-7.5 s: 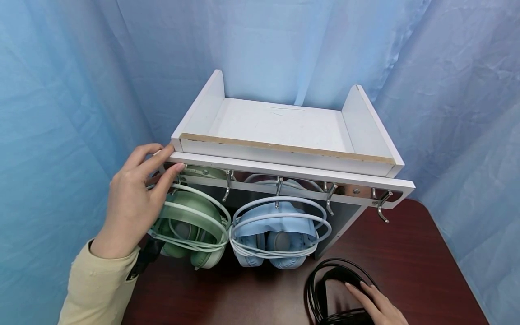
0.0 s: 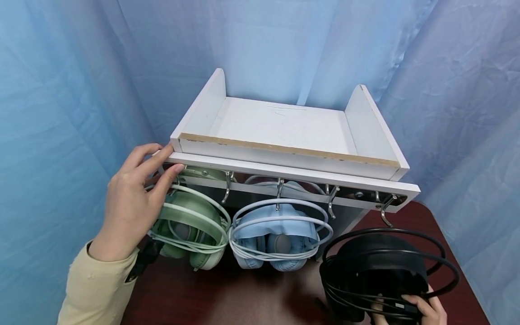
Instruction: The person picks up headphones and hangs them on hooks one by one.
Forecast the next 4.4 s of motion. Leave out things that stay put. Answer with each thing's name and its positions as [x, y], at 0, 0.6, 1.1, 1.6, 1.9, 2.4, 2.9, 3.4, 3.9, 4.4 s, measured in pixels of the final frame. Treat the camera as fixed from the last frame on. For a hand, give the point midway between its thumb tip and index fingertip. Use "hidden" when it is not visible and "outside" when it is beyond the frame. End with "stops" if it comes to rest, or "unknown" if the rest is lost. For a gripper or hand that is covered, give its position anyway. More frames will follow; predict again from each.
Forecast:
black headphones: [382, 278] [385, 272] [388, 269] [380, 263] [375, 261] [373, 259] stops
right hand: [396, 293] [398, 285] [401, 279] [390, 273] [383, 272] [380, 270] [380, 270] [383, 276] unknown

